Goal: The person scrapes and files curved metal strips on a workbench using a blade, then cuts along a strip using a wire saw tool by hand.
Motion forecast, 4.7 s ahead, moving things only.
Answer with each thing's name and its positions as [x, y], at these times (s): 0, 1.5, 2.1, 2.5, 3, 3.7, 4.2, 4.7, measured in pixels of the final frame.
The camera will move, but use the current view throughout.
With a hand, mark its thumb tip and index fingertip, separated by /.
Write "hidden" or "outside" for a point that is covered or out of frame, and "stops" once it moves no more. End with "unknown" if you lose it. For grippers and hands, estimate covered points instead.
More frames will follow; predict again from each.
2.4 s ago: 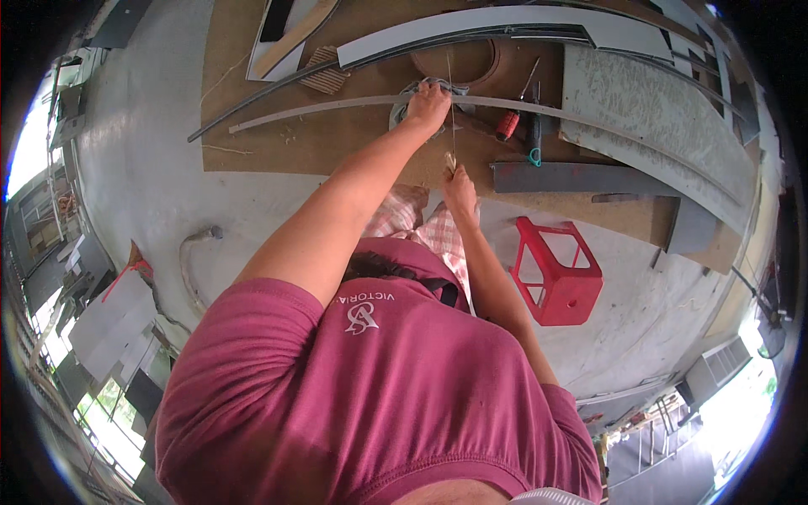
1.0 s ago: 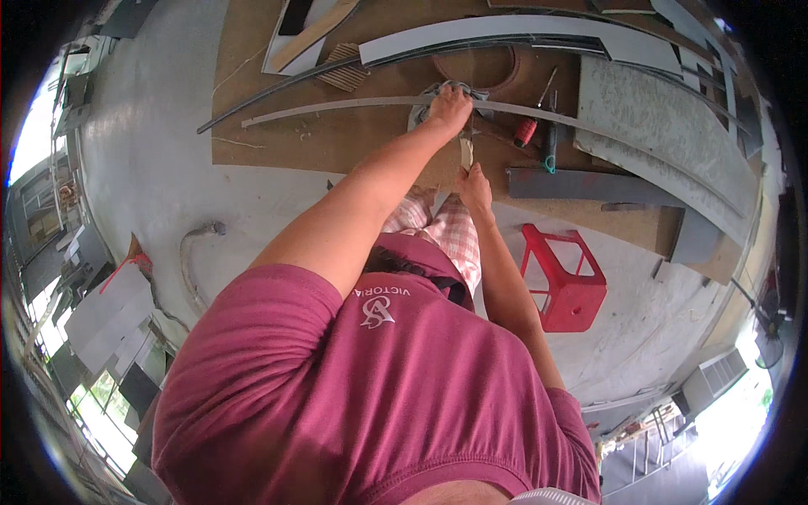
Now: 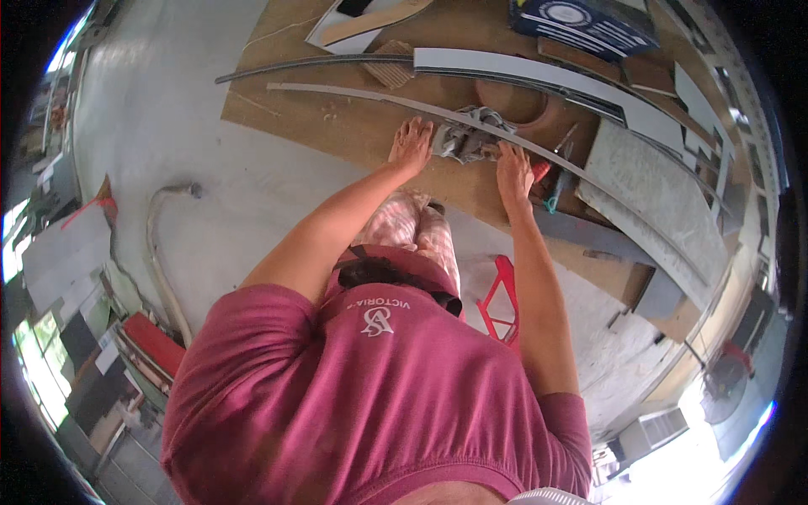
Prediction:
hacksaw blade with cloth-wrapped handle: [490, 136] [345, 92] [299, 133] [294, 135] [292, 138] [294, 139] [297, 128] [292, 134]
long curved light grey strip: [511, 136] [511, 136] [491, 140] [516, 150] stops
left hand: [427, 150]/[427, 124] [279, 107]/[273, 97] [286, 93]/[287, 93] stops
right hand: [501, 154]/[502, 146] [371, 112]/[375, 103] [308, 162]/[317, 163] [291, 168]/[299, 169] [281, 168]/[288, 172] [285, 174]/[292, 175] [283, 170]/[291, 171] [281, 172]/[286, 176]

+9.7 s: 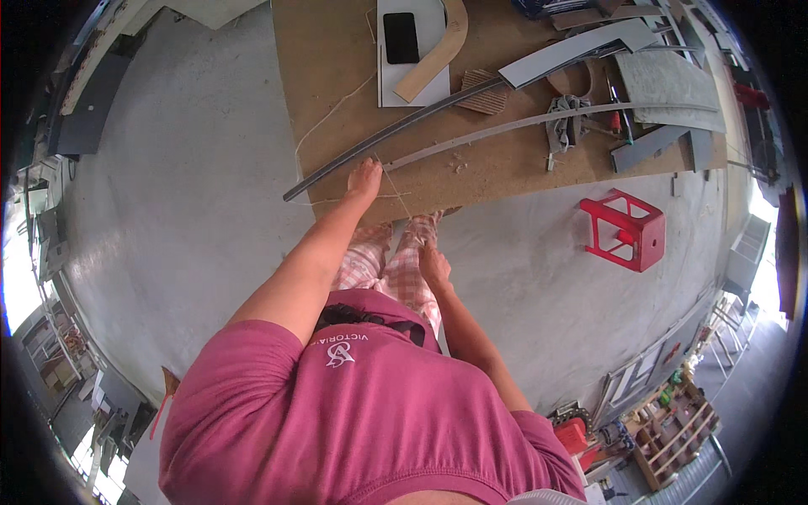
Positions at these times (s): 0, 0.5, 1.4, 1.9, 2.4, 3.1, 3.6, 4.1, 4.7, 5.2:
long curved light grey strip: [564, 114] [562, 113] [566, 113] [568, 113] [563, 113] [503, 125] [424, 143] [415, 149] stops

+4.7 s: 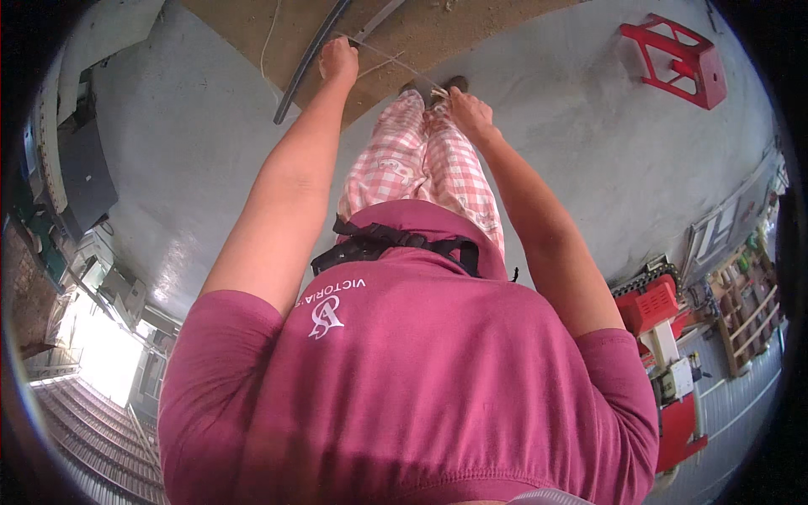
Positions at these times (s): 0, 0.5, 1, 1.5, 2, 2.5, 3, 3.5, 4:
long curved light grey strip: [385, 13] [388, 12] [384, 14] [391, 10] [388, 9] [402, 2] outside stops

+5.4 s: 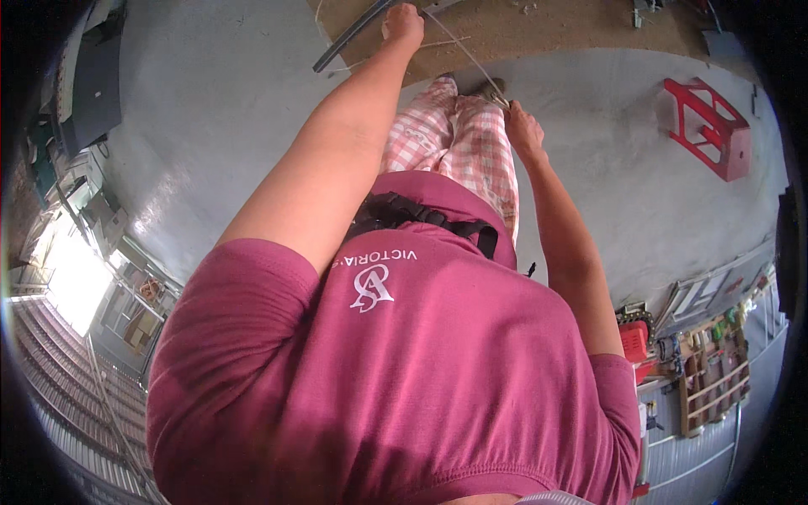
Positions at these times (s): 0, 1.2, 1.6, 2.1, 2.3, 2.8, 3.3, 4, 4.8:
hacksaw blade with cloth-wrapped handle: [473, 59] [466, 46] [462, 43] [467, 41] [469, 44] [466, 40] [474, 52] [469, 53] [465, 50]
long curved light grey strip: [441, 5] outside outside outside outside outside outside outside outside

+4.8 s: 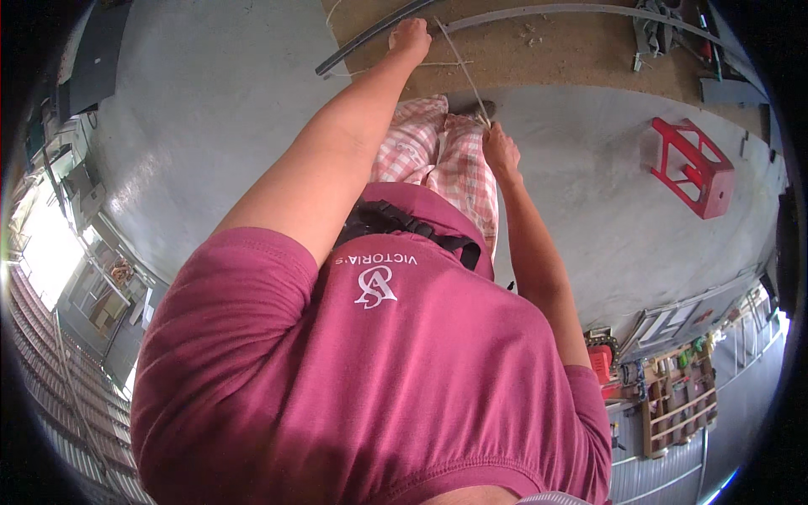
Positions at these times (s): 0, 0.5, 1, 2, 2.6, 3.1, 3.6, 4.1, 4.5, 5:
hacksaw blade with cloth-wrapped handle: [466, 73] [470, 66] [465, 80] [459, 71] [450, 66] [486, 95] [565, 139] [634, 122] [707, 110] [561, 180]
long curved light grey strip: [625, 10] [630, 15] [488, 26] [583, 17] [633, 14] [686, 29] [728, 58] [721, 56] stops
left hand: [428, 38]/[422, 31] [432, 40]/[425, 34] [422, 40]/[415, 36] [419, 39]/[413, 35] [418, 41]/[412, 37] [418, 41]/[412, 32] [576, 18]/outside [556, 52]/[526, 50] outside/[579, 10] [596, 18]/[593, 27]
right hand: [485, 124]/[494, 127] [492, 126]/[498, 125] [492, 130]/[495, 130] [490, 123]/[491, 117] [486, 126]/[485, 124] [508, 157]/[510, 155] [564, 197]/[565, 196] [584, 152]/[565, 146] [665, 166]/[650, 155] [659, 231]/[623, 186]

